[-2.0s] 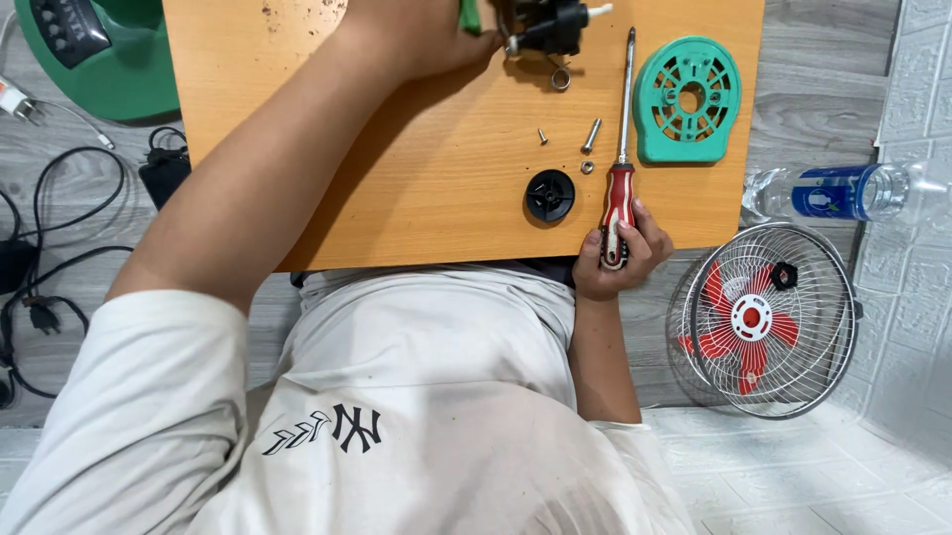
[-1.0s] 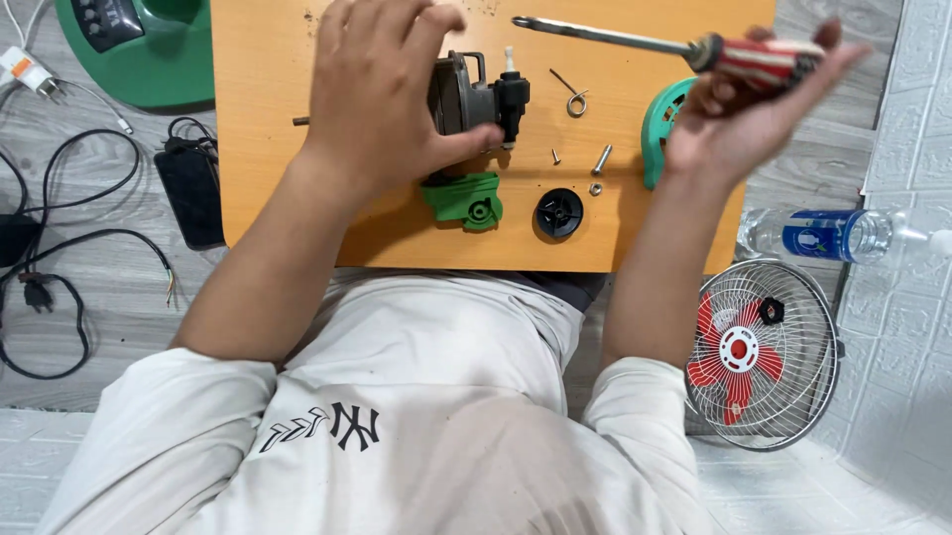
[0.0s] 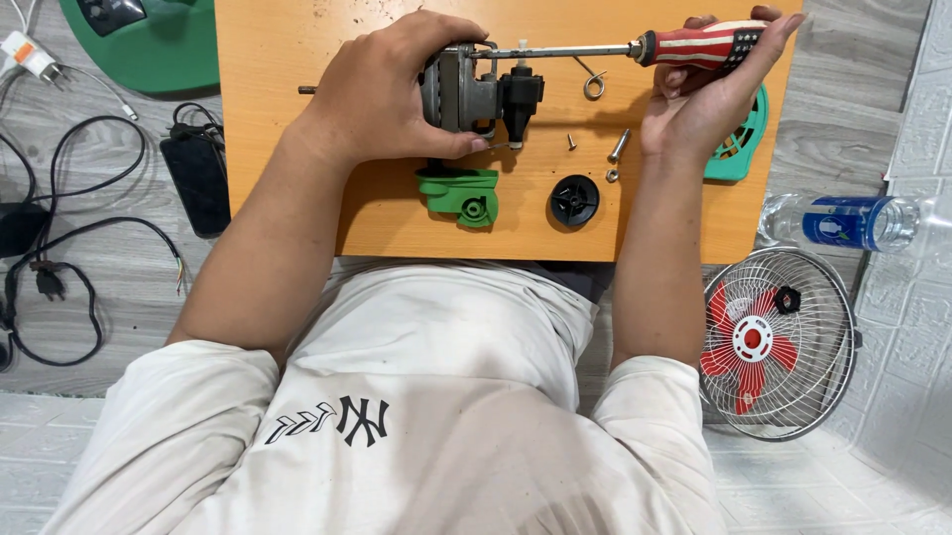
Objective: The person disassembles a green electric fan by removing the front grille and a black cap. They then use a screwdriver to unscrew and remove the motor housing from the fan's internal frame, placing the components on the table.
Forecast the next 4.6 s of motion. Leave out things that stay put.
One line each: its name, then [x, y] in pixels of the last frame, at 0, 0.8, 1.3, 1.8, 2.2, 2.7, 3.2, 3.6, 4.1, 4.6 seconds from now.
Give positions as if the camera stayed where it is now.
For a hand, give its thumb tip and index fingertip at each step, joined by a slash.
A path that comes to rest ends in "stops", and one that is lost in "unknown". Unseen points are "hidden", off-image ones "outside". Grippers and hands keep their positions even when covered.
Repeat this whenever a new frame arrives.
screwdriver with stars-and-stripes handle: [632, 49] [634, 46] [635, 46] [638, 46] [636, 48] [646, 47] [649, 62] [641, 67] [651, 64] [651, 55]
left hand: [479, 146]/[479, 39] [477, 141]/[487, 43] [477, 140]/[487, 43] [479, 137]/[489, 41] [476, 136]/[489, 40] [472, 146]/[497, 40] [475, 146]/[498, 44] [476, 148]/[502, 44] [477, 150]/[498, 43] [480, 150]/[496, 37]
right hand: [796, 40]/[759, 13] [790, 35]/[742, 1] [789, 42]/[742, 5] [792, 42]/[737, 8] [787, 44]/[724, 31] [809, 47]/outside [800, 71]/[819, 41] [829, 68]/[746, 23] [780, 69]/[822, 43] [751, 71]/[831, 1]

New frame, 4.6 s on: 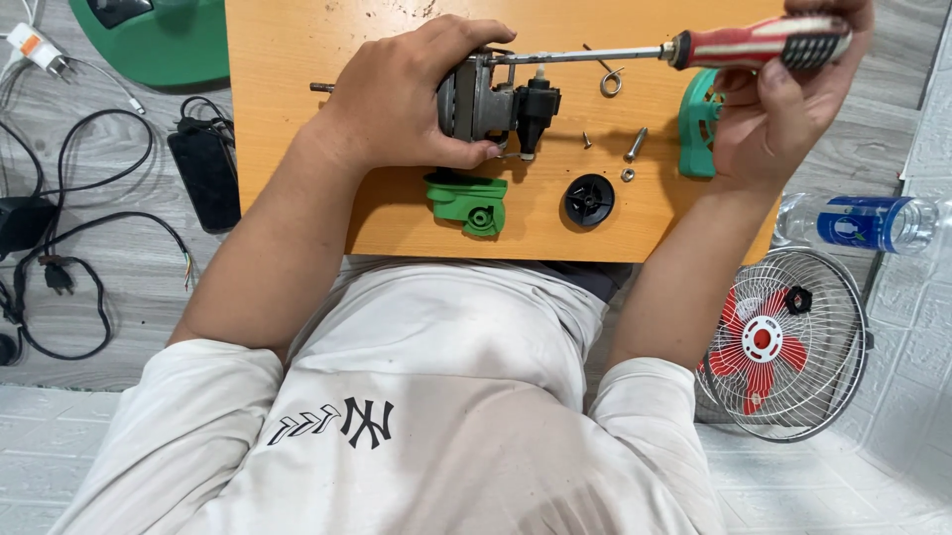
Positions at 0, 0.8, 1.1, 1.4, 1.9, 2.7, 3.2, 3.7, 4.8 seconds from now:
left hand: [490, 147]/[507, 33] [499, 156]/[499, 24] [495, 149]/[502, 42] [491, 152]/[503, 44] [494, 148]/[501, 44] [499, 130]/[490, 51] [495, 128]/[490, 50] [497, 124]/[486, 52] [502, 122]/[487, 50]
right hand: [767, 67]/outside [794, 56]/[837, 21] [806, 39]/outside [829, 51]/[818, 0] [796, 30]/[800, 18] [776, 40]/[829, 6] [790, 57]/outside [831, 42]/[777, 17] [809, 50]/[817, 19]

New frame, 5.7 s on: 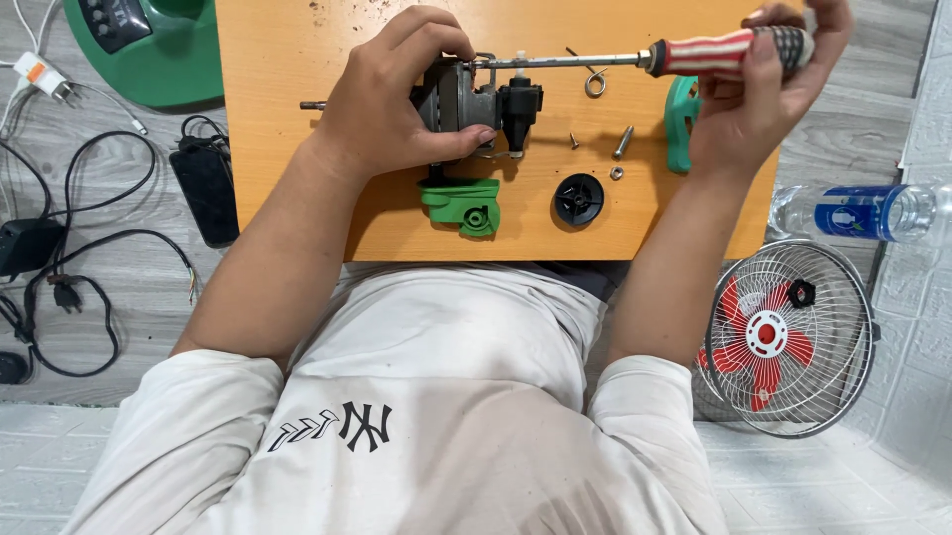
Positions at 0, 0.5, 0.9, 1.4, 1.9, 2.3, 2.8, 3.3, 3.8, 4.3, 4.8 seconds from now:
screwdriver with stars-and-stripes handle: [641, 59] [642, 44] [644, 51] [643, 57] [647, 59] [645, 54] [646, 51] [658, 60] [711, 35] [702, 35] [700, 37]
gray fan motor with green neck bracket: [449, 101] [452, 100] [453, 100] [454, 101] [454, 102] [451, 101] [453, 101] [458, 110] stops
left hand: [485, 129]/[466, 61] [484, 128]/[471, 61] [489, 126]/[473, 61] [487, 127]/[472, 59] [488, 127]/[473, 60] [486, 127]/[473, 57] [489, 129]/[476, 62] [479, 76]/[486, 62] [482, 74]/[484, 60] [477, 59]/[480, 43] [483, 59]/[486, 52]
right hand: [760, 40]/outside [750, 51]/outside [722, 61]/outside [826, 48]/[767, 7] [786, 43]/[798, 46] [762, 43]/outside [797, 38]/outside [768, 62]/[820, 24] [816, 63]/[864, 31] [806, 65]/[854, 30] [807, 65]/[854, 30]

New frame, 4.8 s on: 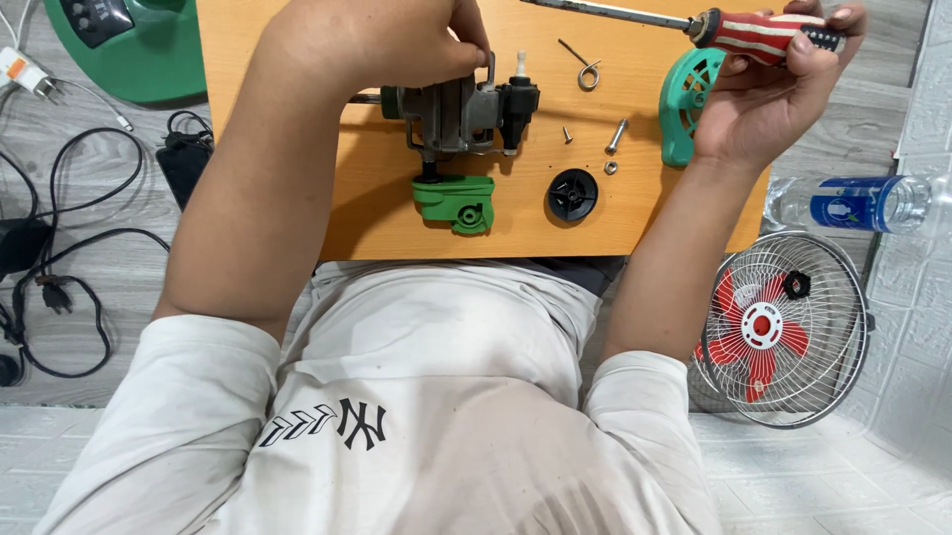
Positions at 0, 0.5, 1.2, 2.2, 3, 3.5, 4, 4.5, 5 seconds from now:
screwdriver with stars-and-stripes handle: [689, 25] [669, 58] [653, 48] [669, 48] [672, 45] [668, 44] [669, 41] [674, 40] [700, 19]
left hand: [468, 50]/[471, 43] [468, 57]/[472, 41] [478, 102]/[471, 47] [451, 63]/[454, 50] [477, 73]/[470, 63] [463, 65]/[451, 48] [478, 100]/[459, 69] [493, 72]/[468, 52] [602, 151]/[584, 129]
right hand: [797, 52]/[843, 15] [783, 47]/[814, 8] [765, 39]/[791, 8] [782, 46]/[809, 19] [785, 45]/[812, 11] [777, 47]/[808, 12] [777, 46]/[808, 13] [781, 45]/[814, 12] [805, 38]/[838, 10]

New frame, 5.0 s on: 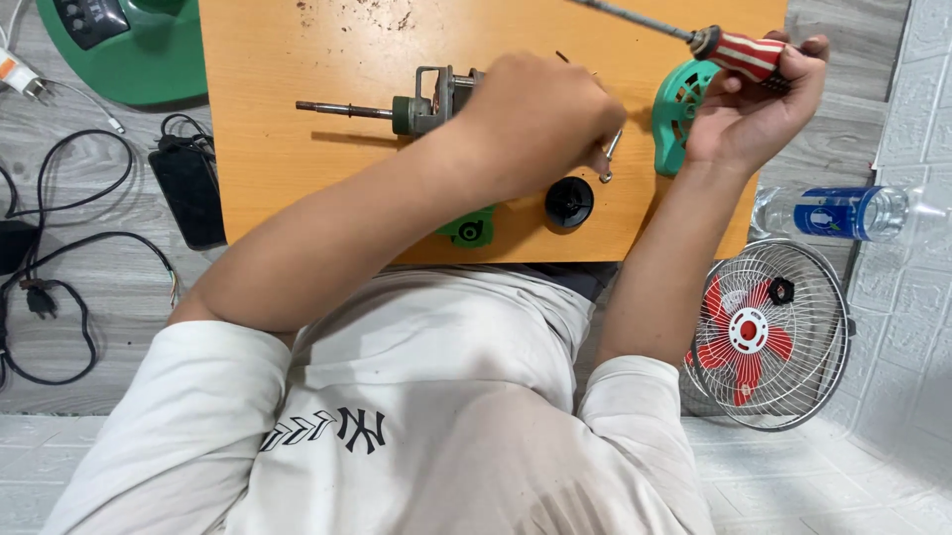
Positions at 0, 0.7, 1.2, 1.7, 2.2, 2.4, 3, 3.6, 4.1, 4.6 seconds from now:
screwdriver with stars-and-stripes handle: [692, 39] [698, 32] [636, 130] [625, 169] [609, 163] [609, 164] [615, 182] [611, 187] [605, 187] [599, 190]
gray fan motor with green neck bracket: [460, 113] [460, 113] [454, 128] [443, 127] [446, 129] [445, 130] [445, 130] [442, 128] [451, 128] [451, 128]
left hand: [601, 163]/[584, 141] [592, 134]/[577, 132] [452, 178]/[483, 90] [446, 167]/[466, 84] [446, 170]/[466, 85] [446, 167]/[465, 84] [446, 177]/[464, 86] [449, 184]/[464, 83] outside [369, 237]/[350, 167]
right hand: [790, 61]/[821, 35] [797, 65]/[825, 38] [764, 72]/[780, 39] [723, 150]/[739, 135] [709, 148]/[730, 135] [707, 148]/[729, 135] [744, 196]/[753, 171] [689, 233]/[729, 220] [680, 217]/[710, 212] [695, 217]/[705, 198]

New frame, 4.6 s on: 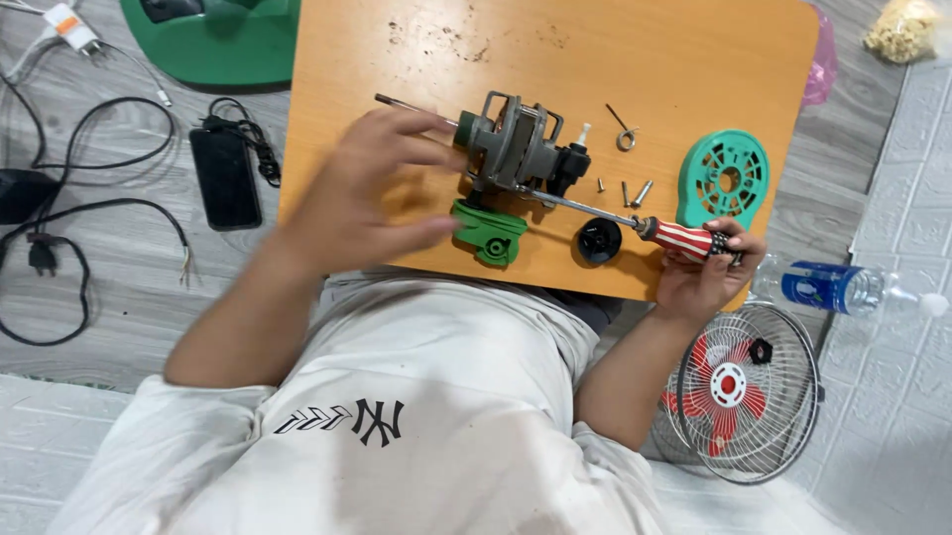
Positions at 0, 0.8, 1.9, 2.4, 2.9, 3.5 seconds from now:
screwdriver with stars-and-stripes handle: [637, 224] [638, 242] [642, 244] [640, 252] stops
gray fan motor with green neck bracket: [516, 146] [509, 145] [508, 145] [493, 160] [514, 150] [509, 147]
left hand: [431, 233]/[435, 166] [504, 191]/[529, 162] [505, 192]/[525, 160] [245, 226]/[317, 221] [500, 200]/[508, 188] [498, 193]/[509, 170]
right hand: [726, 262]/[735, 246] [715, 298]/[737, 293] [712, 285]/[762, 281] [739, 306]/[760, 283] [741, 271]/[752, 250] [735, 300]/[790, 266]

